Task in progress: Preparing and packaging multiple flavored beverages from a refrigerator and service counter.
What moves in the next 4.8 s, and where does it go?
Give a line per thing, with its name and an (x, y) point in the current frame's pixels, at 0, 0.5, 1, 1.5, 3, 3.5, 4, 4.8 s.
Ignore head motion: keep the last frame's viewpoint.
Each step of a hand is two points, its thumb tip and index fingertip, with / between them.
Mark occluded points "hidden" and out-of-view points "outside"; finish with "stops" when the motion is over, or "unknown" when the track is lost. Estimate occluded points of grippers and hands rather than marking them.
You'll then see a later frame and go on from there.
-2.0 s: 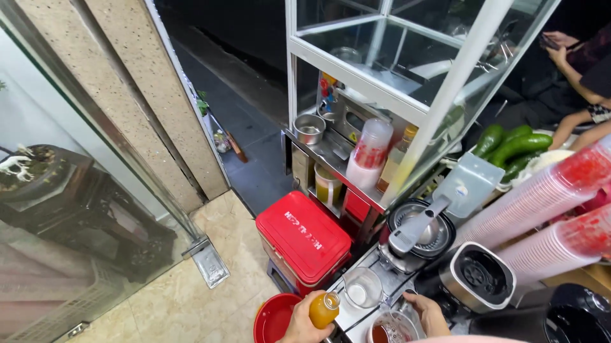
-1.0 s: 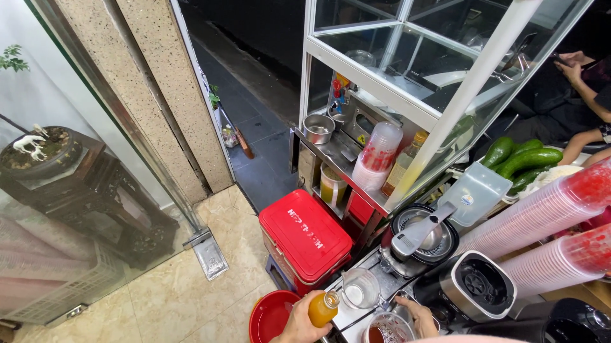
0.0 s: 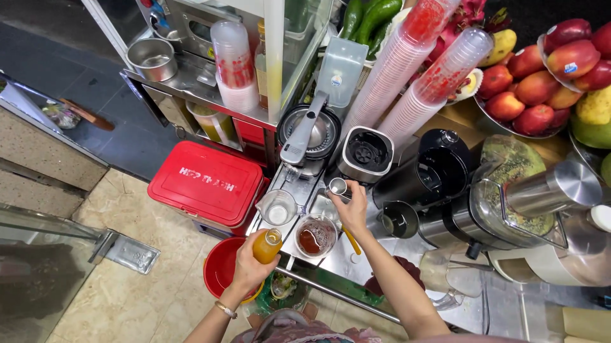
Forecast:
small plastic bottle of orange juice: (266, 246) (293, 237) (294, 235) (297, 231) (298, 228) (298, 227) (301, 227) (276, 245)
steel jigger: (337, 187) (324, 235) (325, 237) (330, 234) stops
left hand: (279, 255)/(268, 230) (291, 247)/(293, 218) (289, 246)/(300, 219) (289, 238)/(303, 214) (289, 235)/(303, 210) (289, 234)/(303, 209) (296, 236)/(303, 210) (287, 254)/(281, 230)
right hand: (328, 198)/(340, 188) (326, 246)/(332, 228) (327, 249)/(334, 232) (327, 245)/(337, 228) (322, 242)/(333, 227) (322, 242)/(333, 226) (322, 240)/(333, 224) (338, 238)/(335, 223)

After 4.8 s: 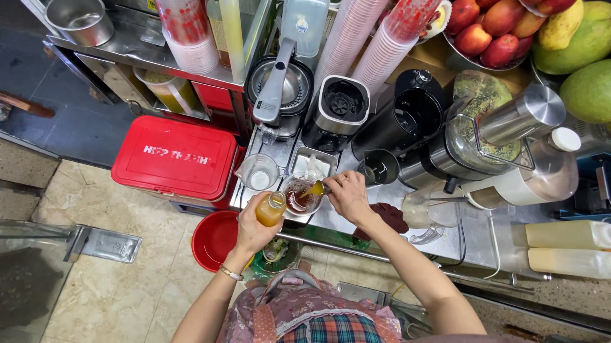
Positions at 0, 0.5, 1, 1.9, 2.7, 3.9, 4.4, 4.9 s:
small plastic bottle of orange juice: (270, 209) (262, 210) (257, 211) (288, 211) (298, 219) (364, 218) (365, 217) (370, 215)
white bottle cap: hidden hidden hidden (329, 246) (319, 216) (377, 217) (381, 216) (382, 211)
steel jigger: (320, 189) (308, 191) (308, 150) (308, 161) stops
glass peach syrup bottle: (219, 18) (219, 18) (219, 18) (219, 18) (219, 18) (221, 20) (216, 33) (222, 140)
gold bottle cap: hidden hidden outside outside outside outside outside (220, 95)
left hand: (283, 216)/(272, 193) (274, 218)/(262, 194) (271, 217)/(258, 193) (297, 221)/(290, 193) (304, 233)/(308, 202) (227, 17)/outside (219, 15)/outside (233, 126)/(225, 103)
right hand: (330, 193)/(326, 178) (313, 200)/(307, 194) (306, 158)/(312, 142) (332, 239)/(332, 230) (317, 225)/(319, 203) (371, 215)/(380, 207) (375, 216)/(389, 205) (283, 204)/(299, 169)

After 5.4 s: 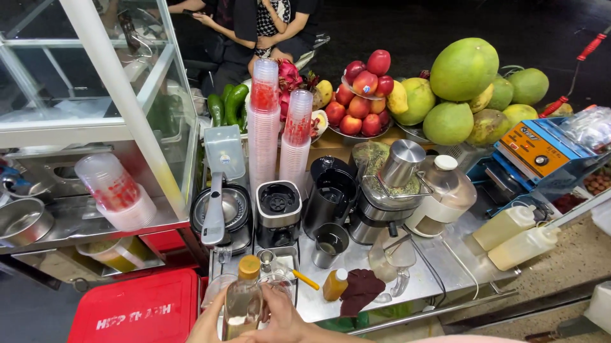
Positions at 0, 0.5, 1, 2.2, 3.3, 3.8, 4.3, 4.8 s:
glass peach syrup bottle: (243, 305) (226, 325) outside (212, 337) (214, 331) (212, 331) (211, 332) (209, 335)
gold bottle cap: (249, 267) (267, 283) (261, 295) (298, 301) (299, 299) (299, 300) (298, 300) (287, 296)
left hand: (246, 330)/(232, 282) (247, 332)/(223, 296) outside/(217, 318) outside/(216, 316) outside/(216, 310) stops
right hand: (246, 334)/(249, 293) (269, 268)/(272, 276) (268, 284)/(263, 287) (302, 311)/(300, 296) (300, 313)/(298, 298) (299, 313)/(297, 299) (297, 314)/(295, 298) (289, 308)/(286, 288)

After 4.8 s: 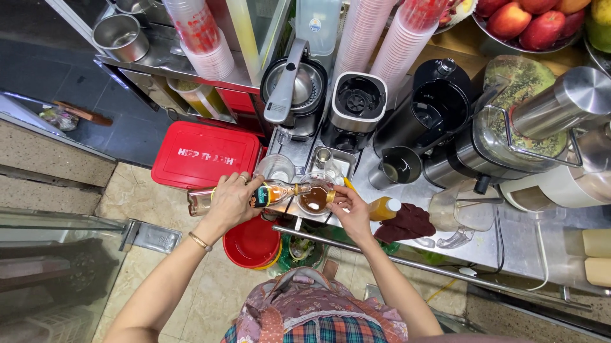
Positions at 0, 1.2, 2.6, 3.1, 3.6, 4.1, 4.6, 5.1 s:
clear plastic cup of tea: (316, 196) (316, 196) (316, 196) (316, 196) (316, 196) (327, 188) (277, 243) (126, 213)
glass peach syrup bottle: (250, 197) (210, 167) (223, 30) (230, 28) (239, 32) stops
gold bottle cap: (330, 196) (221, 149) outside outside outside stops
left hand: (258, 211)/(261, 177) (229, 182)/(215, 151) (245, 43)/(214, 30) (250, 41)/(220, 31) (238, 89)/(217, 73) (275, 192)/(266, 167) (284, 276)/(281, 217) (134, 240)/(134, 198)
right hand: (329, 206)/(334, 187) (244, 160)/(250, 137) unknown

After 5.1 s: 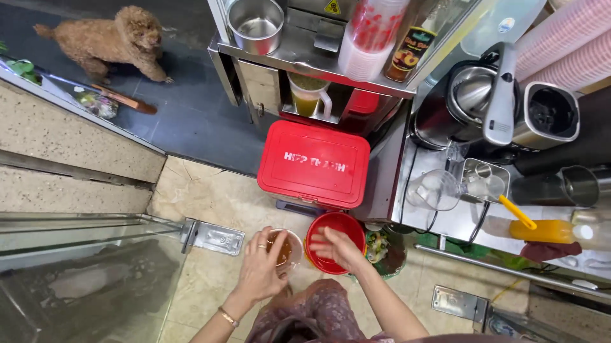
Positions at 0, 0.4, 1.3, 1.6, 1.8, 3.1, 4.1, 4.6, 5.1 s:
clear plastic cup of tea: (282, 250) (241, 185) (261, 147) (258, 146) (255, 145) (258, 141) (273, 146) (263, 144) (262, 142)
red cooler lid: (314, 163) (310, 162) (332, 98) stops
translucent plastic ice scoop: hidden hidden (314, 148) (326, 157) (300, 147) (295, 171) (310, 159) (332, 159) (315, 163)
left hand: (284, 277)/(284, 230) (256, 228)/(244, 185) (273, 190)/(261, 156) (270, 191)/(258, 157) (270, 191)/(257, 157) (268, 177)/(253, 138) (284, 186)/(269, 151) (272, 187)/(255, 153) (273, 186)/(256, 151)
right hand: (325, 229)/(317, 228) (325, 202)/(323, 197) (318, 149)/(323, 142) (313, 163)/(316, 157) (297, 153)/(300, 149) (310, 160)/(306, 163) (330, 160)/(330, 160) (327, 158)/(329, 162) (316, 160)/(317, 164)

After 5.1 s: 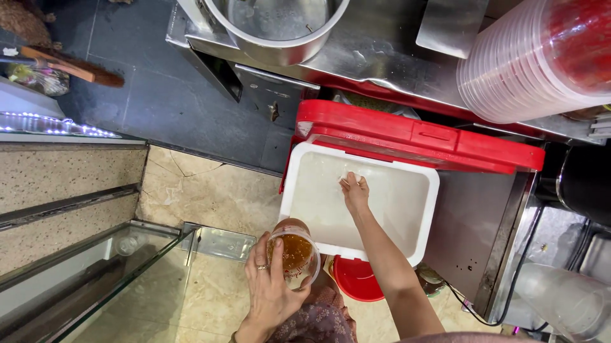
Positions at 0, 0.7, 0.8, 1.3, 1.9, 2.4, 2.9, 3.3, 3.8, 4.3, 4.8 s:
clear plastic cup of tea: (292, 254) (304, 245) (312, 238) (344, 224) (287, 258) (288, 256) (285, 260) (287, 259) (286, 260) stops
translucent plastic ice scoop: (349, 179) (342, 184) (359, 199) (368, 236) (365, 179) (339, 177) (345, 177) (337, 186) (319, 183) (334, 207) (314, 165)
left hand: (305, 279)/(277, 238) (319, 268)/(292, 224) (328, 262)/(304, 216) (351, 254)/(343, 205) (303, 280)/(274, 242) (303, 282)/(273, 243) (301, 283)/(269, 244) (303, 283)/(270, 244) (303, 285)/(270, 246) stops
right hand: (351, 173)/(352, 178) (371, 181)/(365, 178) (391, 193)/(385, 187) (392, 249)/(394, 243) (358, 174)/(361, 177) (352, 173)/(357, 177) (345, 178)/(351, 170) (339, 176)/(345, 181) (314, 182)/(320, 184) (352, 191)/(353, 192) (312, 173)/(314, 161)

